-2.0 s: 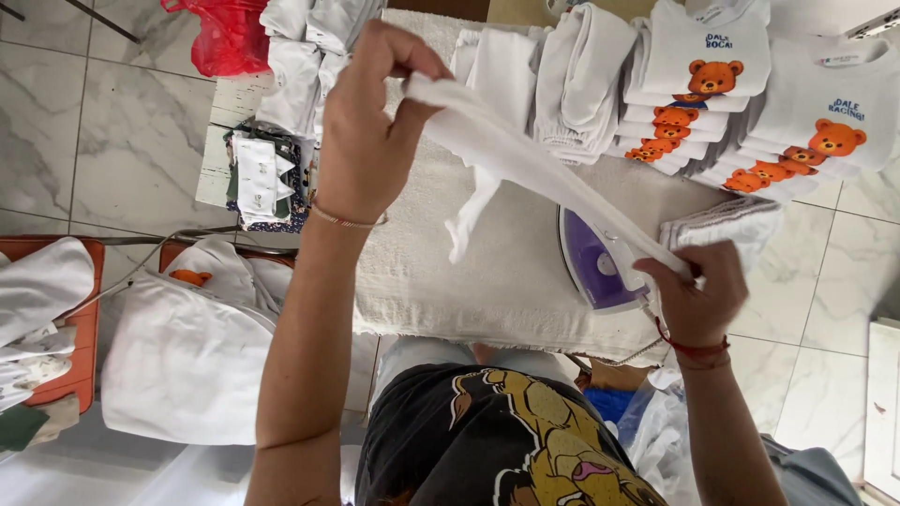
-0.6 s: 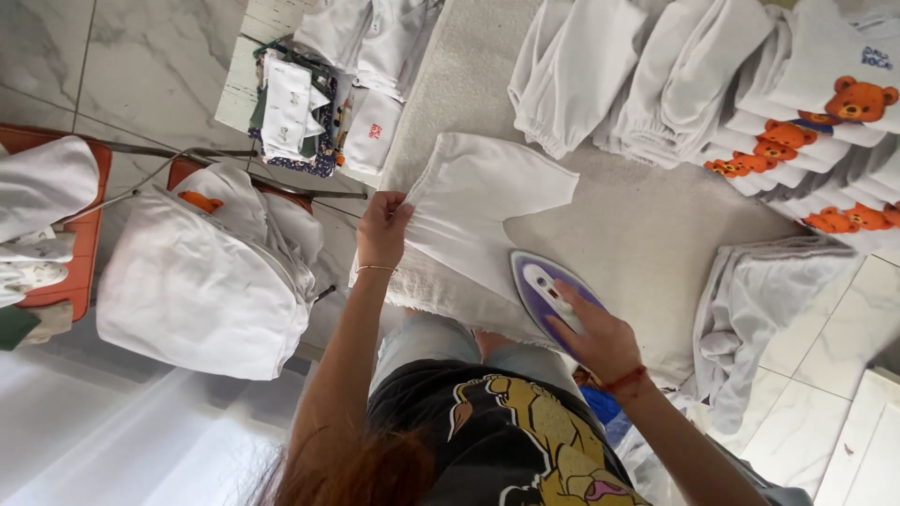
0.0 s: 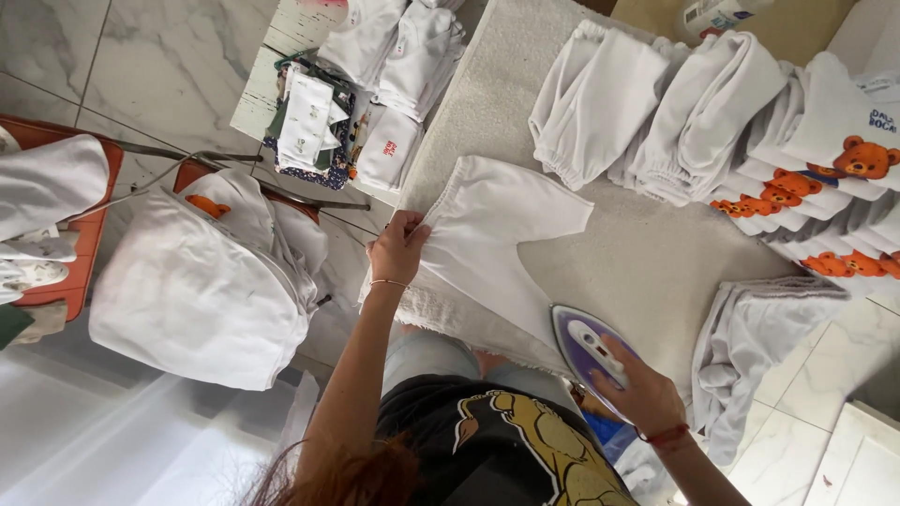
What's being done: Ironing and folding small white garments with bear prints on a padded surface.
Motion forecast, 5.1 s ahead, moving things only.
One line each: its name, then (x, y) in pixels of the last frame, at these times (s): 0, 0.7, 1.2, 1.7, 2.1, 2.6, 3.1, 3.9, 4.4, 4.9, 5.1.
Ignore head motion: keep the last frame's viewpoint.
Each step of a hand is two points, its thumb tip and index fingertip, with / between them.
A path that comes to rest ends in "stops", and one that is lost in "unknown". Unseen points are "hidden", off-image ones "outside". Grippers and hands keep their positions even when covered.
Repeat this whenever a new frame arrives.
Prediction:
purple and white iron: (596, 354) (493, 271) (537, 277) (705, 324) (705, 324) (705, 324) (705, 324) (705, 324) (705, 324) (615, 336) (561, 288)
white baby footed pants: (488, 232) (488, 210) (491, 214) (560, 283) (533, 401) (502, 265) (501, 261) (483, 255) (483, 260) (498, 257) (476, 249)
left hand: (425, 230)/(421, 225) (428, 232)/(423, 225) (438, 221)/(435, 203) (568, 259)/(535, 246) (493, 504)/(454, 438) (504, 206)/(486, 184) (484, 195)/(461, 173) (576, 317)/(589, 306) (580, 345)/(610, 321) (489, 208)/(482, 184) (480, 194)/(454, 182)
right hand: (595, 378)/(604, 339) (486, 292)/(478, 252) (521, 294)/(529, 255) (658, 304)/(719, 271) (589, 401)/(573, 350) (601, 328)/(610, 315) (605, 332)/(611, 330) (610, 346)/(617, 341) (686, 337)/(689, 331) (599, 349)/(612, 316) (545, 295)/(559, 259)

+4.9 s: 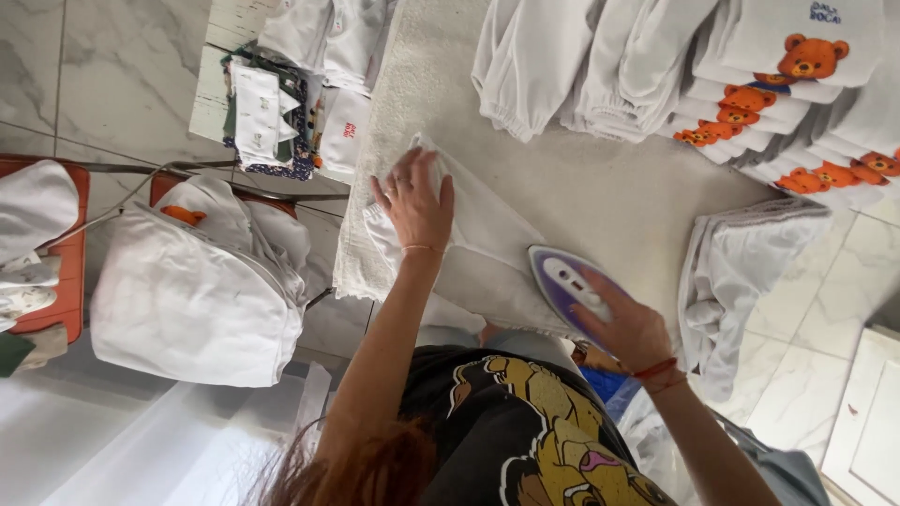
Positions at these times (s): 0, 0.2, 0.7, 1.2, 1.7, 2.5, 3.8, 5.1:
purple and white iron: (578, 291) (518, 251) (562, 302) (462, 216) (474, 223) (471, 223) (445, 245) (666, 265)
white baby footed pants: (461, 229) (444, 225) (439, 230) (409, 244) (399, 230) (395, 242) (400, 223) (544, 357)
left hand: (446, 181)/(434, 158) (439, 169)/(413, 161) (419, 160)/(412, 172) (415, 225)/(390, 201) (387, 262)/(354, 255) (370, 289)/(373, 304) (389, 306)/(389, 319) (630, 387)/(579, 348)
right hand: (569, 308)/(579, 273) (508, 260)/(519, 223) (560, 321)/(576, 284) (449, 221)/(460, 184) (459, 230)/(469, 191) (452, 237)/(457, 198) (429, 282)/(402, 255) (527, 356)/(532, 313)

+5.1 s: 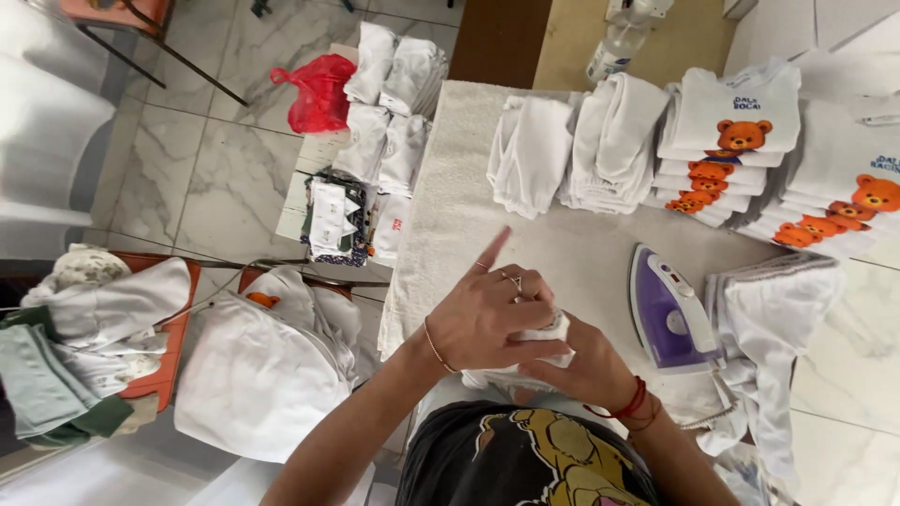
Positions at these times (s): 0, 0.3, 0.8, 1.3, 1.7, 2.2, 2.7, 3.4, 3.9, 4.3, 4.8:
white baby footed pants: (523, 351) (532, 322) (496, 313) (499, 309) (492, 313) (535, 310) (538, 317) (551, 158) (531, 140) (522, 158) (522, 158)
white baby footed pants: (773, 312) (773, 312) (773, 312) (773, 312) (773, 312) (773, 312) (773, 312) (773, 312) (773, 312) (788, 307) (806, 410)
left hand: (571, 349)/(534, 326) (533, 310)/(519, 285) (430, 290)/(412, 299) (422, 299)/(409, 298) (434, 318)/(413, 311) (558, 374)/(551, 338) (519, 313)/(509, 268) (577, 98)/(564, 71) (590, 177)/(593, 140) (746, 332)/(767, 333) outside
right hand: (521, 365)/(521, 329) (562, 364)/(551, 338) (579, 339)/(585, 332) (594, 319)/(604, 315) (524, 347)/(526, 337) (602, 292)/(561, 300) (564, 328)/(591, 327) (541, 194)/(555, 183) (679, 304)/(674, 293) (788, 325)/(787, 324) outside

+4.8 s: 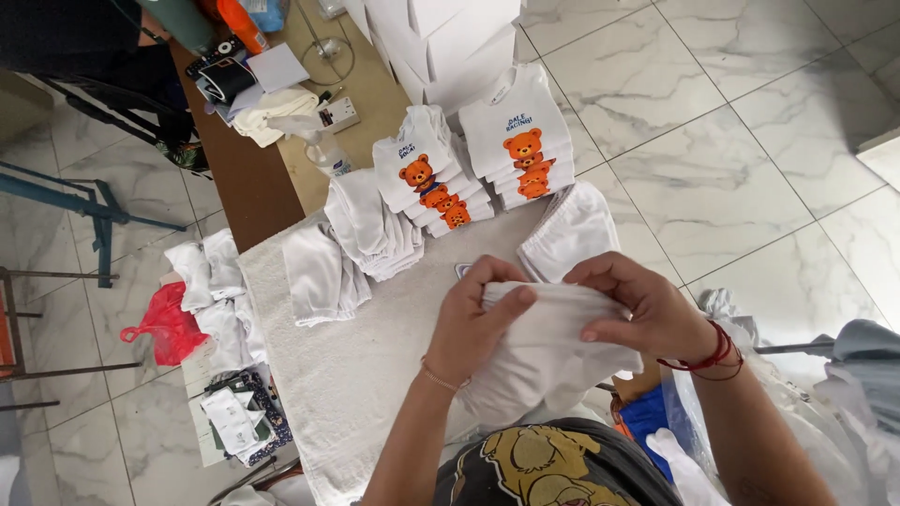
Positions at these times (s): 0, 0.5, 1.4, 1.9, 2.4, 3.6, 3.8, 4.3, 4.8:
purple and white iron: (461, 271) (461, 271) (461, 271) (461, 271) (461, 271) (461, 271) (461, 271) (461, 271) (450, 376)
white baby footed pants: (546, 344) (410, 353) (354, 368) (360, 369) (378, 373) (384, 377) (379, 379) (372, 386) (377, 380)
left hand: (537, 288)/(526, 277) (300, 364)/(269, 358) (255, 354)/(228, 326) (316, 428)/(320, 432) (381, 404)/(377, 399) (461, 391)/(455, 390) (459, 399)/(451, 392) (349, 408)/(345, 412) (340, 388)/(317, 395)
right hand: (579, 339)/(567, 279) (557, 346)/(536, 339) (486, 350)/(484, 350) (463, 378)/(465, 379) (462, 385)/(460, 373) (460, 350)/(470, 352) (460, 376)/(457, 375) (473, 319)/(470, 314) (450, 388)/(437, 369)

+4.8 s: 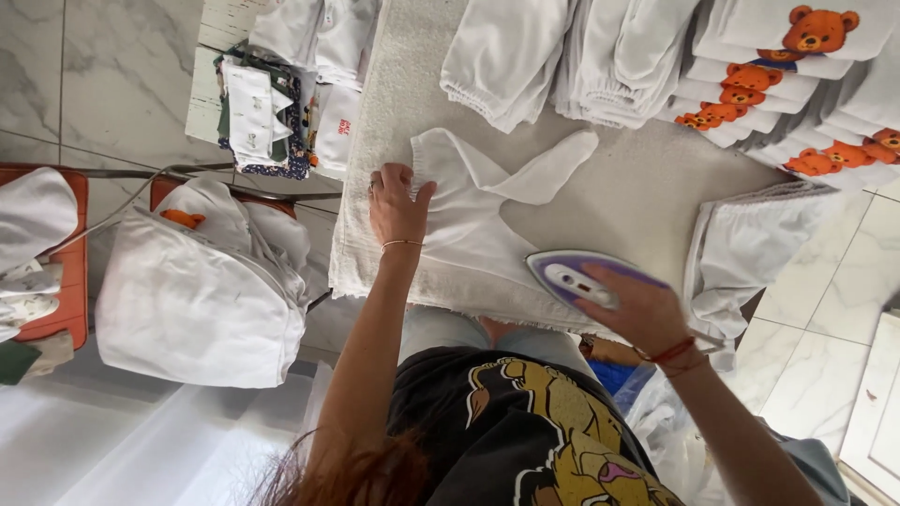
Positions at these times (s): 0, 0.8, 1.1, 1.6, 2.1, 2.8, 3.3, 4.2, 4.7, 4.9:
purple and white iron: (593, 287) (587, 297) (495, 236) (475, 230) (589, 278) (668, 269) (668, 269) (528, 253) (532, 271) (511, 251)
white baby footed pants: (471, 211) (458, 206) (443, 185) (452, 177) (466, 208) (508, 322) (455, 198) (449, 195) (437, 183) (432, 180)
left hand: (433, 190)/(408, 179) (426, 162)/(414, 175) (422, 171)/(407, 188) (424, 168)/(410, 175) (417, 156)/(415, 167) (498, 302)/(483, 285) (437, 124)/(422, 122) (442, 147)/(417, 136) (410, 112)/(401, 131) (412, 116)/(399, 127)
right hand: (580, 295)/(586, 269) (570, 307)/(586, 270) (471, 246)/(483, 209) (448, 244)/(459, 210) (578, 279)/(593, 249) (570, 331)/(556, 326) (643, 278)/(647, 274) (515, 257)/(526, 224) (524, 274)/(541, 241) (500, 256)/(517, 221)

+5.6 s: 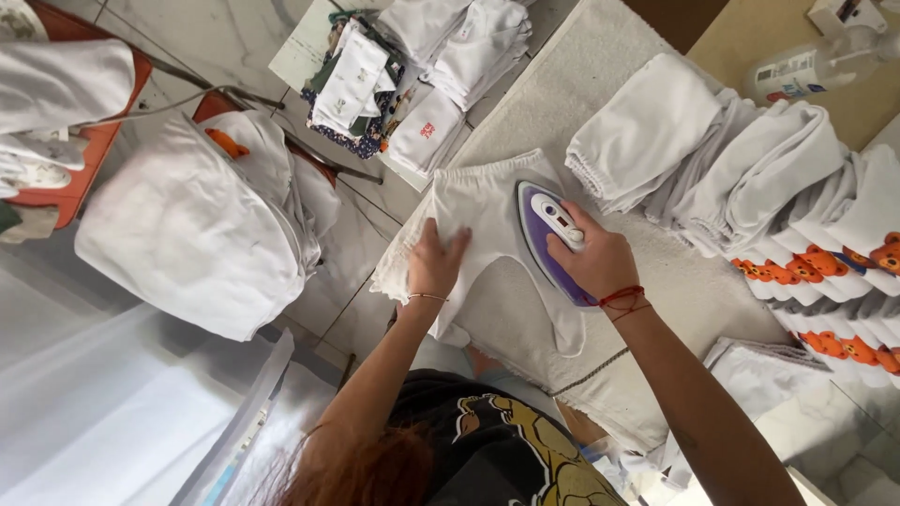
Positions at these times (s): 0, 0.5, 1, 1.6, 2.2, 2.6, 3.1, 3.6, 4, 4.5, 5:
purple and white iron: (555, 236) (527, 241) (515, 222) (505, 224) (553, 241) (656, 326) (672, 346) stops
white baby footed pants: (485, 225) (462, 222) (465, 243) (458, 252) (480, 238) (509, 239) (600, 387) (687, 362) (528, 318) (512, 299) (503, 297)
left hand: (470, 231)/(445, 237) (435, 238)/(422, 247) (431, 242)/(420, 252) (468, 311)/(444, 304) (444, 301)/(420, 291) (477, 206)/(465, 183) (687, 437)/(659, 398) (733, 369)/(700, 400) (416, 280)/(437, 288) (444, 277)/(409, 261) (437, 272)/(409, 261)
right hand: (546, 239)/(560, 203) (522, 264)/(505, 228) (503, 235)/(498, 198) (496, 240)/(494, 202) (539, 240)/(561, 210) (659, 323)/(686, 306) (558, 383)/(571, 354) (686, 339)/(702, 347) (575, 360)/(581, 366) (605, 333)/(613, 321) (608, 333)/(621, 323)

